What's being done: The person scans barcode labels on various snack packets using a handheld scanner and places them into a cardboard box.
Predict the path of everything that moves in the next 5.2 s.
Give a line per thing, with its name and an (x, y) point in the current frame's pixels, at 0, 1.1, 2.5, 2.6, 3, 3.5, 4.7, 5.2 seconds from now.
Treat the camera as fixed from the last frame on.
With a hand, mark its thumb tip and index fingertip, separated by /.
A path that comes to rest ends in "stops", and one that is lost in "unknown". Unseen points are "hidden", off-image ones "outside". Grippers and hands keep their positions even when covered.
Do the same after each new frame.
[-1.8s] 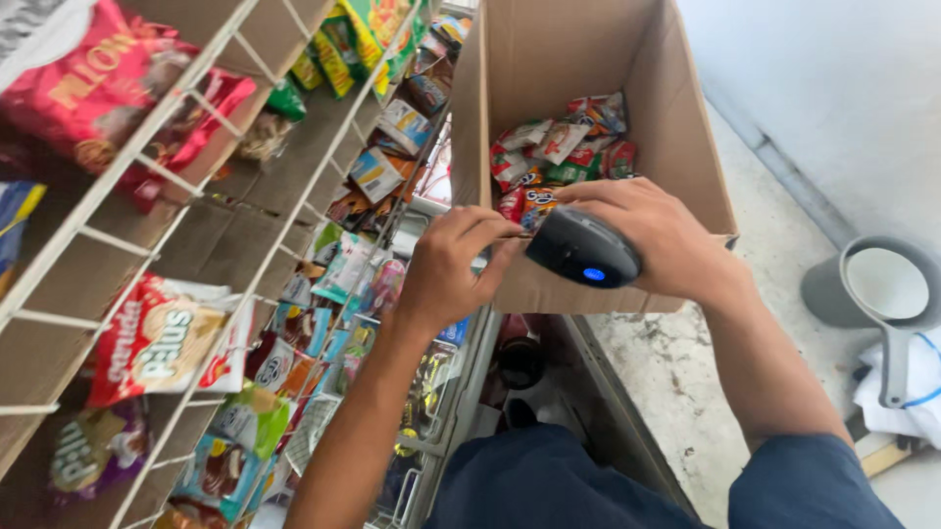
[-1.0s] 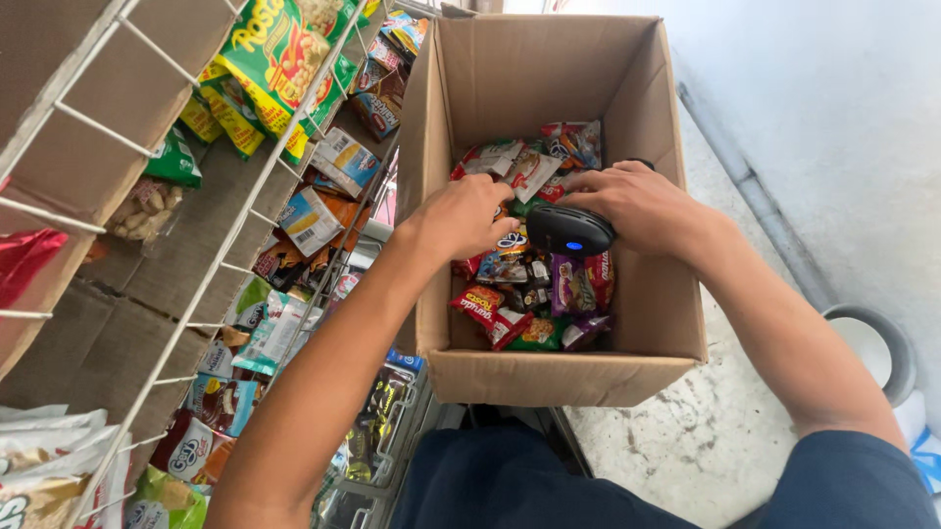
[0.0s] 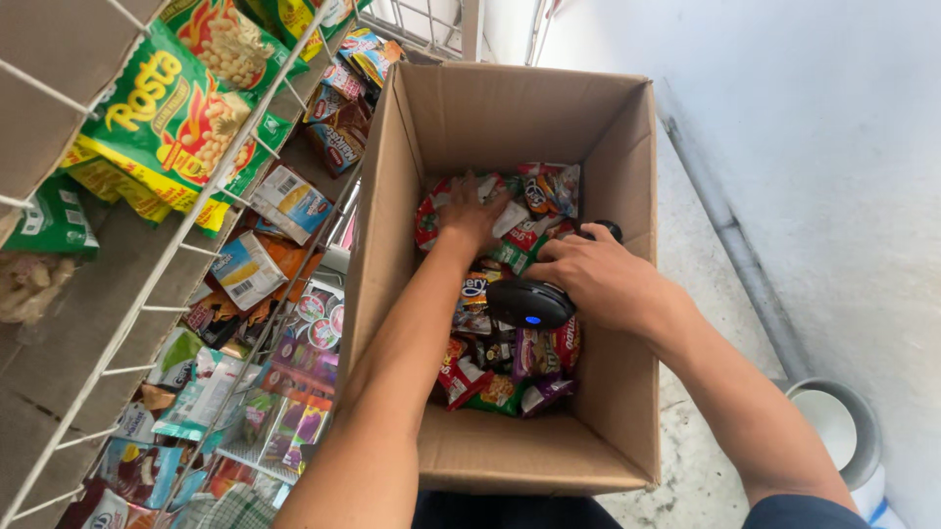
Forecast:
black handheld barcode scanner: (531, 303) (522, 331) outside outside outside outside outside outside
left hand: (495, 245)/(505, 192) (452, 265)/(456, 252) outside outside outside outside outside outside
right hand: (567, 293)/(527, 282) (562, 327)/(512, 307) outside outside outside outside outside outside

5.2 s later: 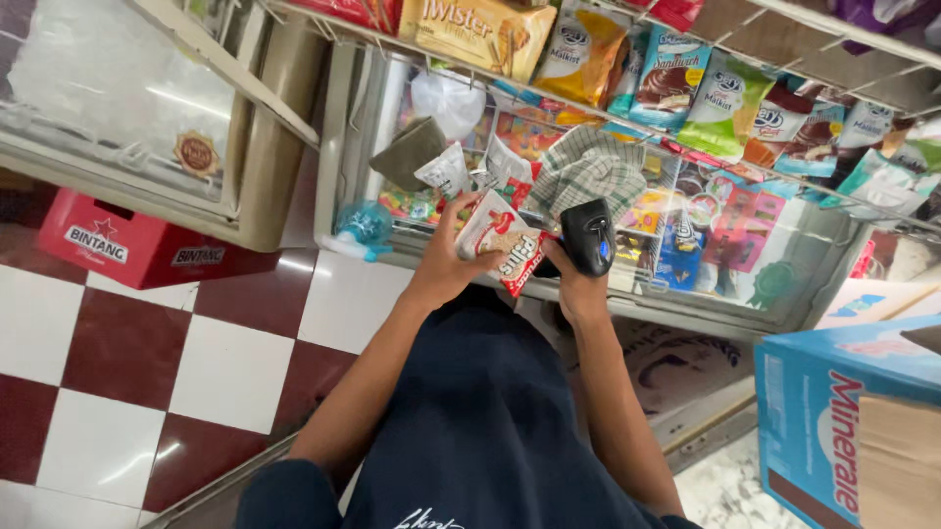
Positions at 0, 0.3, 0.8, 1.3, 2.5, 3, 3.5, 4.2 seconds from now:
black handheld barcode scanner: (587, 238) (594, 236) (579, 228) (580, 230) (531, 270) (556, 272) (702, 255) outside
red and white Pilus snack packet: (503, 244) (503, 218) (513, 225) (518, 240) (484, 197) (499, 193) (670, 205) outside
left hand: (508, 257)/(483, 193) (494, 241)/(498, 208) (505, 251)/(495, 204) (517, 268)/(521, 237) (494, 234)/(489, 197) (497, 223)/(502, 196) (624, 270)/(645, 218) outside
right hand: (543, 244)/(561, 217) (557, 234)/(568, 224) (532, 245)/(552, 229) (539, 240)/(553, 233) (507, 288)/(511, 283) (526, 285)/(530, 279) (617, 264)/(649, 240) outside

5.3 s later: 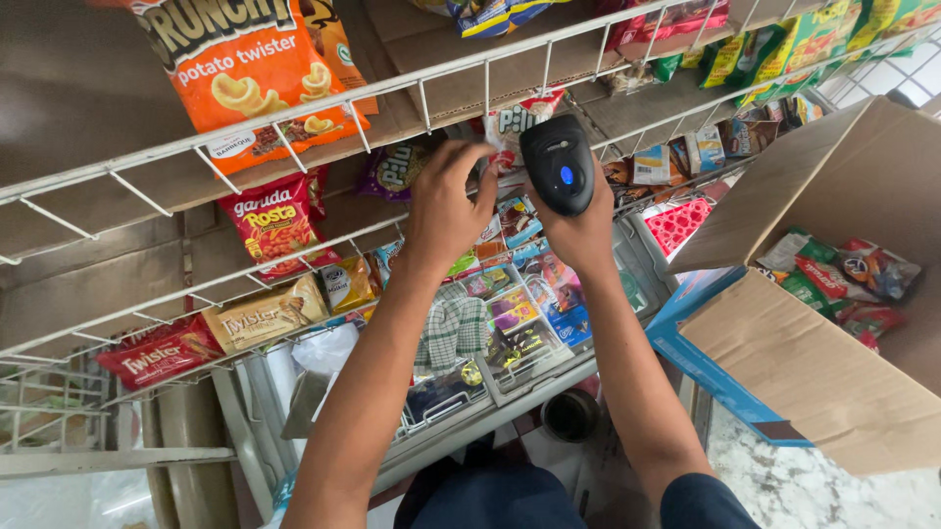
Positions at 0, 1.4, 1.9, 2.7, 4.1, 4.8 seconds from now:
black handheld barcode scanner: (557, 165) (414, 376) (418, 365) (442, 368) (446, 371) (410, 420)
red and white Pilus snack packet: (373, 358) (373, 358) (374, 374) (403, 388) (407, 409) (386, 392)
left hand: (492, 169)/(489, 154) (386, 404)/(355, 387) (377, 386)/(357, 378) (384, 418)/(391, 418) (406, 413)/(390, 393) (391, 406)/(368, 387)
right hand: (530, 186)/(552, 154) (404, 394)/(402, 380) (409, 385)/(409, 372) (425, 394)/(429, 378) (429, 391)/(435, 393) (400, 448)/(401, 443)

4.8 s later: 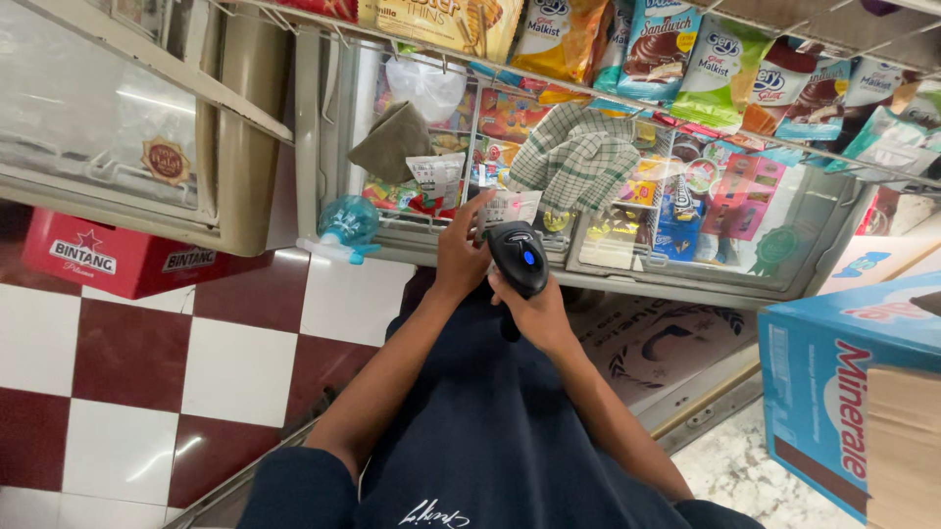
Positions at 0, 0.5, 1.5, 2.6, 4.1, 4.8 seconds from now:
black handheld barcode scanner: (518, 259) (606, 229) outside outside (487, 211) (507, 216)
red and white Pilus snack packet: (509, 212) (531, 217) outside outside hidden hidden
red and white Pilus snack packet: (435, 182) (435, 182) (435, 182) (435, 182) (411, 188) (463, 219)
left hand: (502, 228)/(491, 191) (512, 235)/(510, 213) (891, 201)/(929, 171) outside (445, 217)/(428, 188) (462, 228)/(429, 202)
right hand: (492, 279)/(494, 273) (579, 237)/(578, 225) (906, 233)/outside outside (466, 226)/(471, 221) (481, 227)/(489, 225)

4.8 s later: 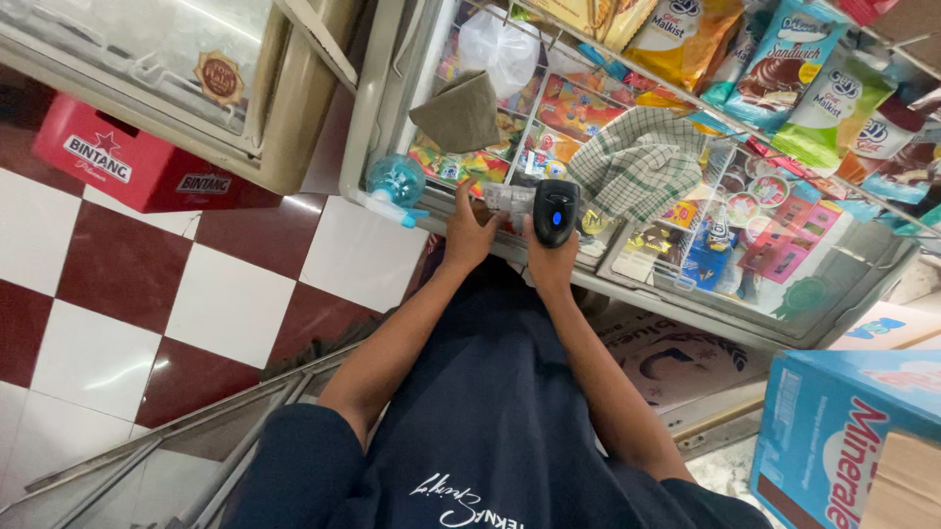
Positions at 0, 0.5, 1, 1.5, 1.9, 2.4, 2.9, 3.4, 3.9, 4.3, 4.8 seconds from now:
black handheld barcode scanner: (554, 212) (571, 210) (567, 209) (606, 182) (552, 222) (560, 209) (609, 210) (616, 204) (561, 234) (537, 242) (592, 219)
red and white Pilus snack packet: (509, 204) (522, 209) (528, 202) (518, 197) (520, 202) (509, 205) (521, 214) (515, 210) (531, 191) (530, 190) (539, 211)
green and white checked cloth: (638, 163) (638, 163) (638, 163) (626, 164) (535, 219) (524, 234) (560, 237) (568, 221) (624, 172) stops
left hand: (505, 213)/(475, 180) (516, 213)/(504, 198) (521, 211)/(511, 194) (510, 197)/(502, 183) (519, 205)/(520, 191) (520, 208)/(516, 183) (498, 195)/(511, 183) (495, 189)/(497, 202) (515, 199)/(513, 186) (514, 200)/(510, 187) (526, 214)/(524, 196)
right hand: (526, 217)/(533, 216) (548, 214)/(548, 212) (543, 217)/(544, 207) (598, 208)/(624, 182) (529, 249)/(542, 224) (526, 233)/(556, 197) (573, 237)/(590, 203) (582, 217)/(588, 208) (533, 249)/(539, 241) (510, 261)/(525, 246) (554, 231)/(564, 228)

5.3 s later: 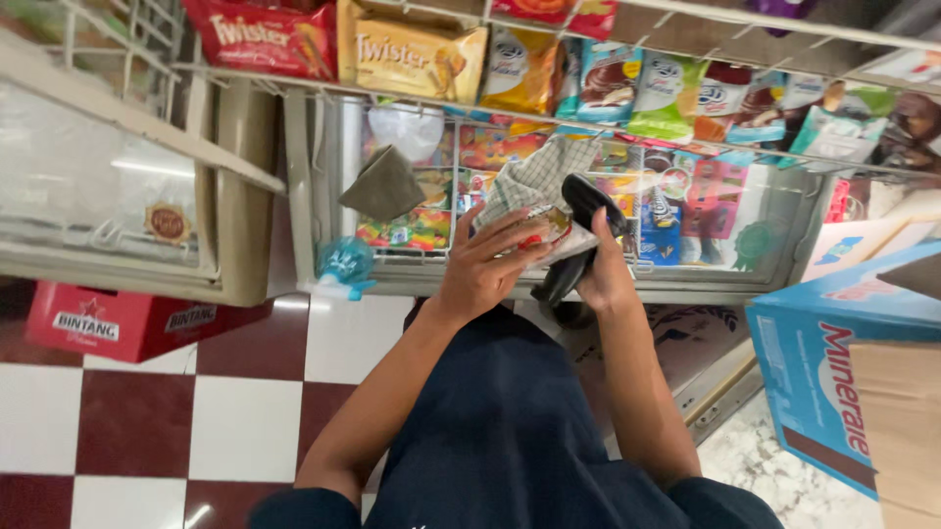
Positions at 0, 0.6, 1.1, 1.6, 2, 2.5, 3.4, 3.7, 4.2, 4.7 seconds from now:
black handheld barcode scanner: (591, 210) (915, 197) outside outside outside (620, 217) (424, 215) (393, 242) (399, 238) (400, 234)
red and white Pilus snack packet: (541, 235) (830, 140) outside outside outside outside hidden hidden hidden hidden
blue spray bottle: (344, 266) (344, 266) (344, 266) (344, 266) (344, 266) (344, 266) (344, 266) (344, 266) (356, 286) (385, 318)
left hand: (523, 256)/(543, 243) (760, 218)/(806, 184) outside outside outside (561, 230)/(561, 224) (404, 312)/(399, 309) (405, 308)/(395, 312) (373, 283)/(356, 264) (383, 286)/(378, 282)
right hand: (600, 215)/(573, 206) (806, 198)/(895, 142) outside outside outside (575, 223)/(588, 213) (412, 235)/(424, 216) (386, 268)/(391, 247) (385, 262)/(389, 250) (396, 267)/(405, 255)

